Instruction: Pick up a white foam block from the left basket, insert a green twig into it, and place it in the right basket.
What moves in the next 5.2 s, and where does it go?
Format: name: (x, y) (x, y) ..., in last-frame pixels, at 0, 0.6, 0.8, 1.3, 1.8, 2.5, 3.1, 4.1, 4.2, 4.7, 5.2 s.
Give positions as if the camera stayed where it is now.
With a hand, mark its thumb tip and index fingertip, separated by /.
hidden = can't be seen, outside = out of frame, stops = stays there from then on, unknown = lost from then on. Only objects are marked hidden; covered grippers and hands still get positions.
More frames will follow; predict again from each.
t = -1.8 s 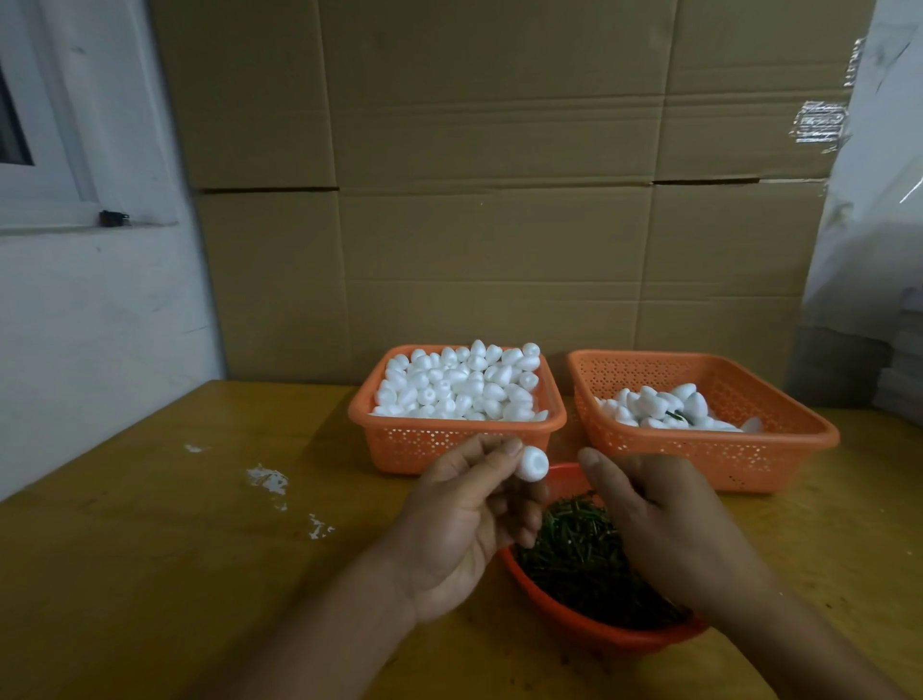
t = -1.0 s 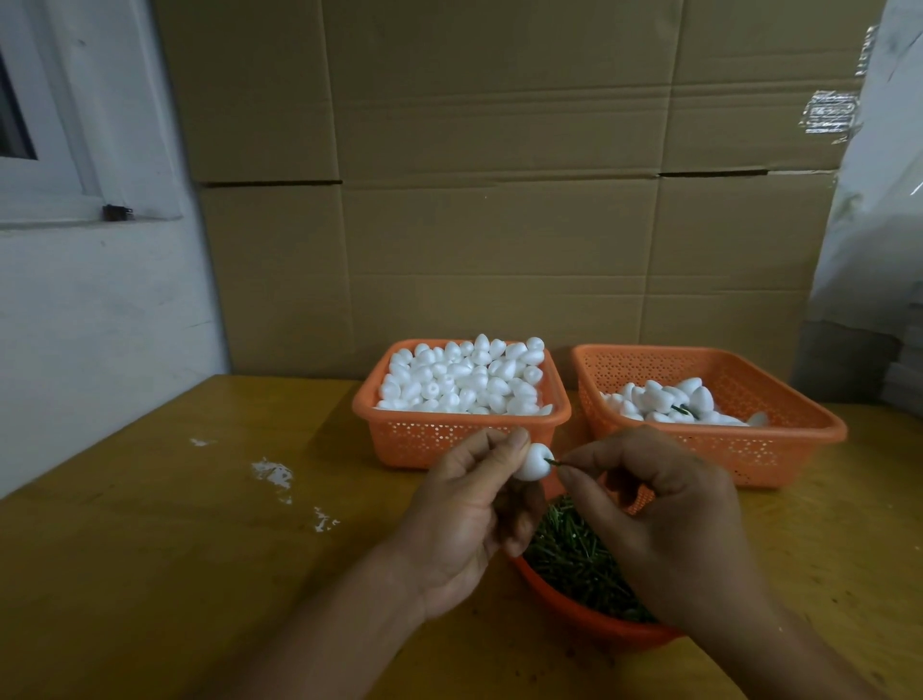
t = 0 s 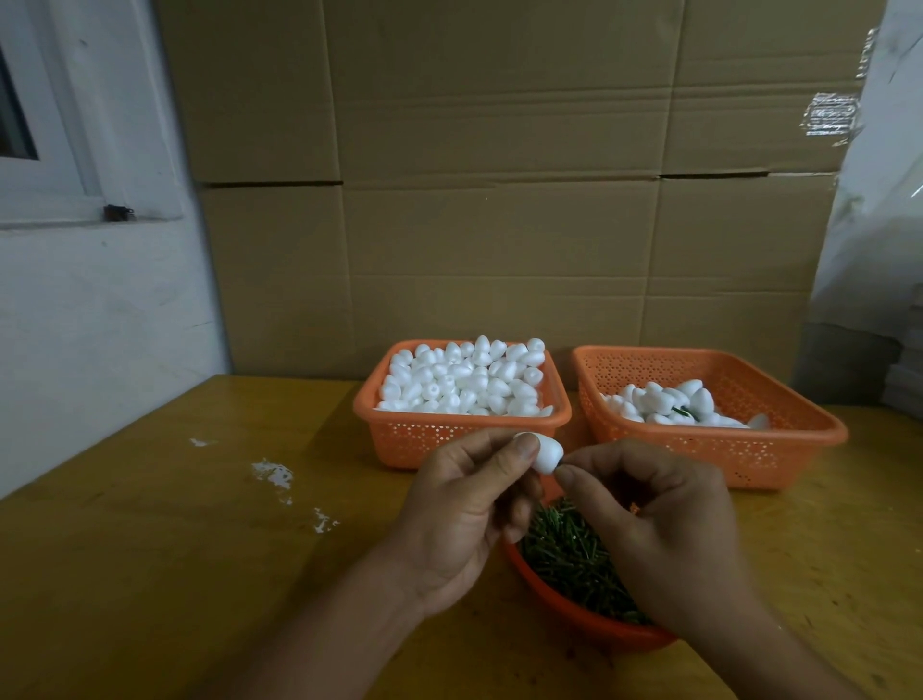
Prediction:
white foam bud: (544, 453) (538, 463) (539, 447) (663, 368) (682, 398) (688, 402) stops
white foam bud: hidden hidden hidden hidden hidden hidden hidden (455, 387) (463, 399) (533, 456) (542, 453)
left hand: (539, 450)/(557, 457) (536, 448)/(539, 465) (544, 440)/(549, 453) (574, 508)/(577, 518) (581, 489)/(567, 549) (530, 456)/(512, 477) (416, 388)/(448, 394) (469, 395)/(489, 384) (481, 411)/(501, 397) (524, 461)/(535, 429) (543, 474)/(556, 446)
right hand: (559, 476)/(561, 478) (541, 491)/(540, 489) (554, 476)/(546, 475) (675, 378)/(669, 390) (704, 399)/(716, 431) (612, 470)/(602, 441) (607, 487)/(597, 455) (599, 501)/(589, 462) (599, 514)/(585, 474) (570, 547)/(604, 554) (595, 548)/(600, 553)

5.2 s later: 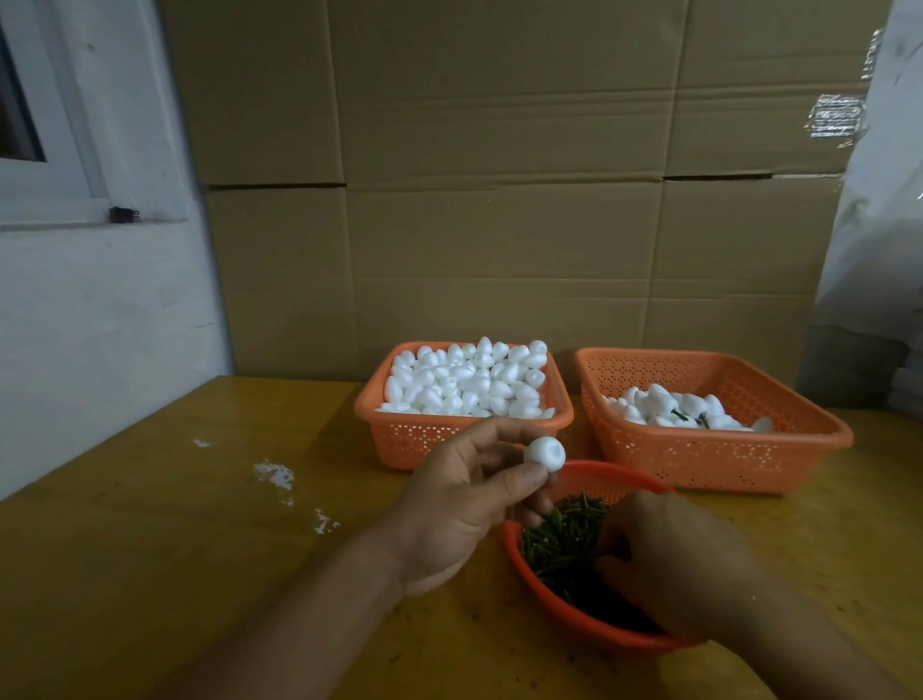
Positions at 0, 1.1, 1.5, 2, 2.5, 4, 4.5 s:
white foam bud: (544, 455) (524, 471) (522, 475) (528, 482) (531, 485) (543, 452) (540, 452)
left hand: (544, 476)/(558, 447) (517, 437)/(544, 473) (519, 435)/(540, 482) (523, 438)/(546, 491) (526, 437)/(545, 490) (567, 462)/(561, 476) (565, 465)/(554, 482)
right hand: (597, 551)/(602, 556) (580, 488)/(576, 494) (573, 503)/(556, 477) (558, 504)/(546, 491) (553, 520)/(537, 503) (563, 494)/(547, 490) (562, 497)/(543, 493)

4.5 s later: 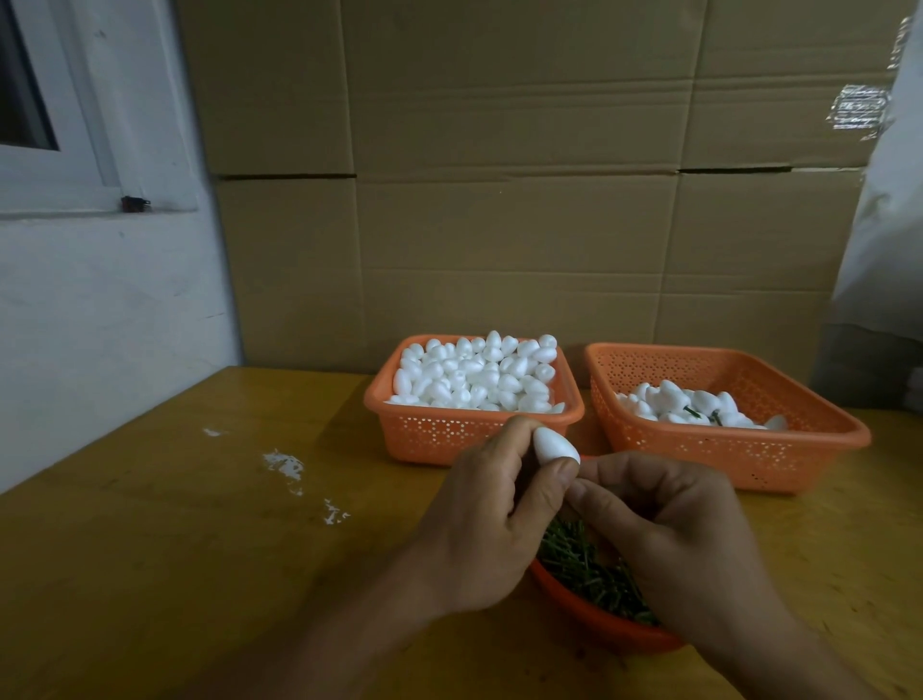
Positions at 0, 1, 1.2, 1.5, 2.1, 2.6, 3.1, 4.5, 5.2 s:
white foam bud: (555, 446) (678, 378) (698, 379) (708, 388) (710, 402) stops
white foam bud: hidden hidden hidden hidden hidden hidden hidden (535, 424) (546, 439)
left hand: (580, 460)/(567, 477) (584, 488)/(576, 479) (585, 493)/(577, 485) (589, 497)/(578, 496) (526, 430)/(512, 479) (434, 378)/(456, 371) (433, 384)/(448, 377) (533, 436)/(548, 413) (543, 441)/(567, 439)
right hand: (576, 492)/(556, 488) (696, 390)/(689, 398) (699, 390)/(710, 425) (704, 399)/(718, 428) (628, 465)/(608, 445) (611, 487)/(599, 485) (612, 483)/(602, 485) (615, 508)/(584, 494) (612, 557)/(602, 558)

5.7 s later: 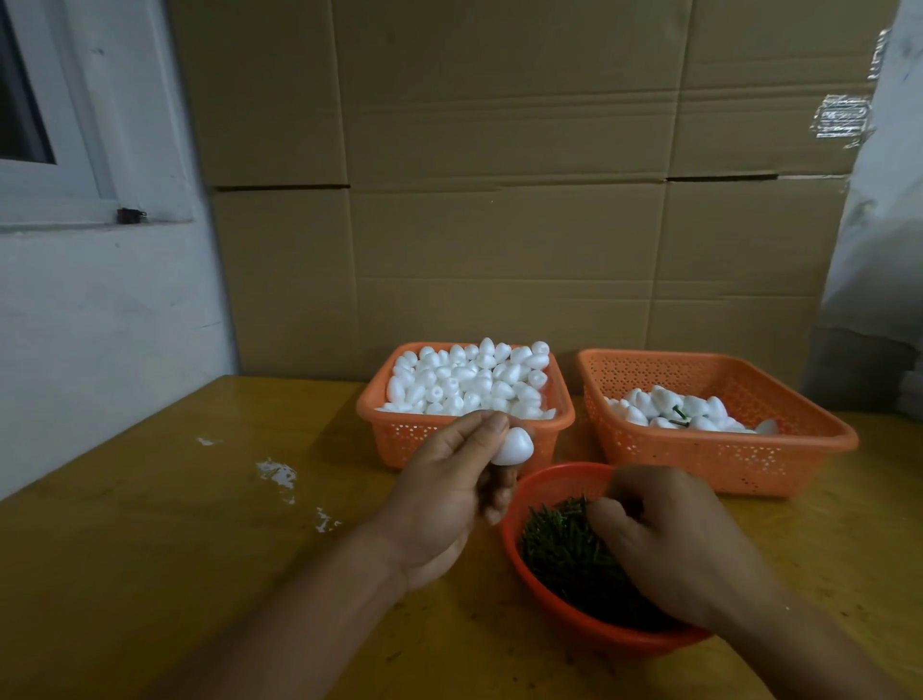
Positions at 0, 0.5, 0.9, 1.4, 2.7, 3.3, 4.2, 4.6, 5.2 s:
white foam bud: (512, 446) (516, 454) (518, 461) (526, 472) (551, 442) (544, 443) (670, 384) (676, 387) (686, 385)
left hand: (508, 423)/(530, 449) (509, 421)/(548, 455) (513, 417)/(557, 462) (522, 421)/(556, 477) (553, 452)/(566, 457) (557, 446)/(563, 468) (554, 460)/(525, 524) (558, 465)/(541, 531) (493, 400)/(500, 405)
right hand: (591, 500)/(612, 537) (582, 468)/(602, 517) (587, 495)/(555, 486) (572, 496)/(536, 488) (560, 482)/(543, 482) (556, 485)/(536, 498) (675, 386)/(687, 424) (681, 401)/(705, 425) (652, 425)/(630, 400)

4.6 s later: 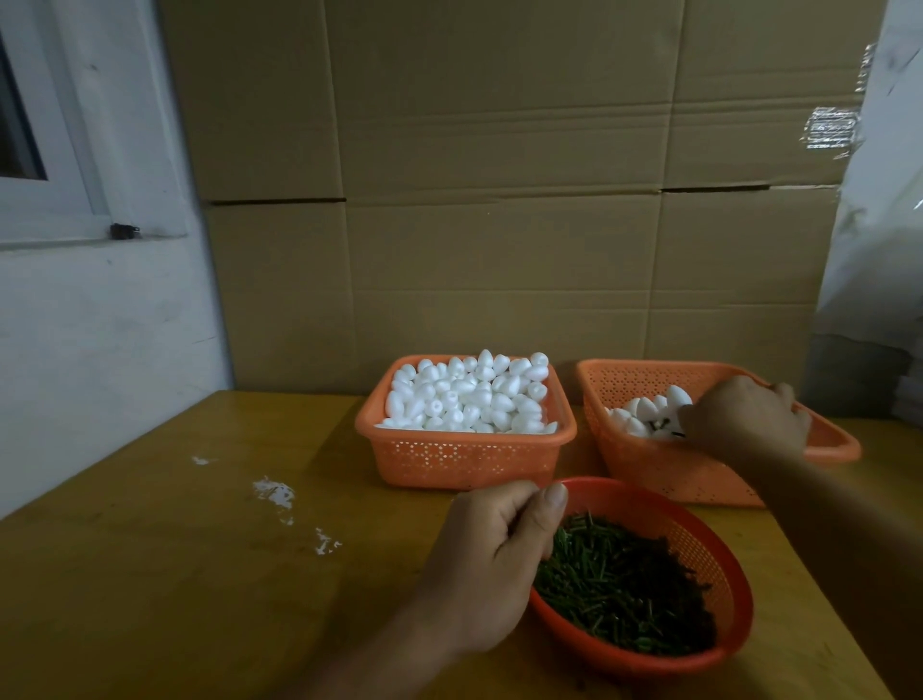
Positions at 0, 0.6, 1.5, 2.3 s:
left hand: (566, 486)/(550, 554) (495, 416)/(502, 421) (485, 389)/(482, 390) (518, 371)/(518, 371)
right hand: (683, 412)/(708, 436) (658, 441)/(634, 414) (602, 506)/(582, 487) (603, 503)/(585, 473)

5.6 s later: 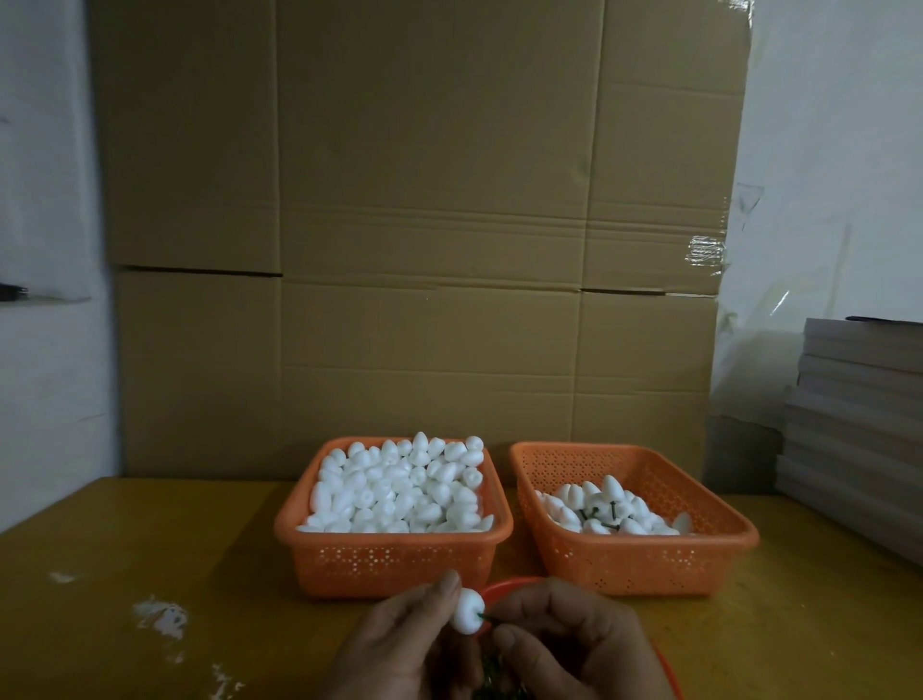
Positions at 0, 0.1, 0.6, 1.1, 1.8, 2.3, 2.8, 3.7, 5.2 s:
white foam bud: (466, 611) (468, 612) (478, 612) (476, 603) (470, 602) (558, 500) (609, 485) (618, 494) (618, 494)
green twig: (487, 616) (487, 617) hidden hidden hidden hidden hidden (625, 514) (625, 514)
left hand: (469, 587)/(482, 581) (470, 595)/(488, 591) (496, 625)/(486, 629) (500, 620)/(501, 613) (488, 590)/(483, 604) (501, 620)/(513, 611) (512, 631)/(512, 648) (464, 545)/(459, 574) (437, 487)/(430, 465)
right hand: (493, 644)/(481, 629) (498, 638)/(488, 624) (483, 637)/(484, 624) (483, 639)/(481, 636) (471, 641)/(475, 652) (558, 530)/(553, 550) (605, 490)/(621, 515) (548, 612)/(527, 608) (534, 619)/(533, 625)

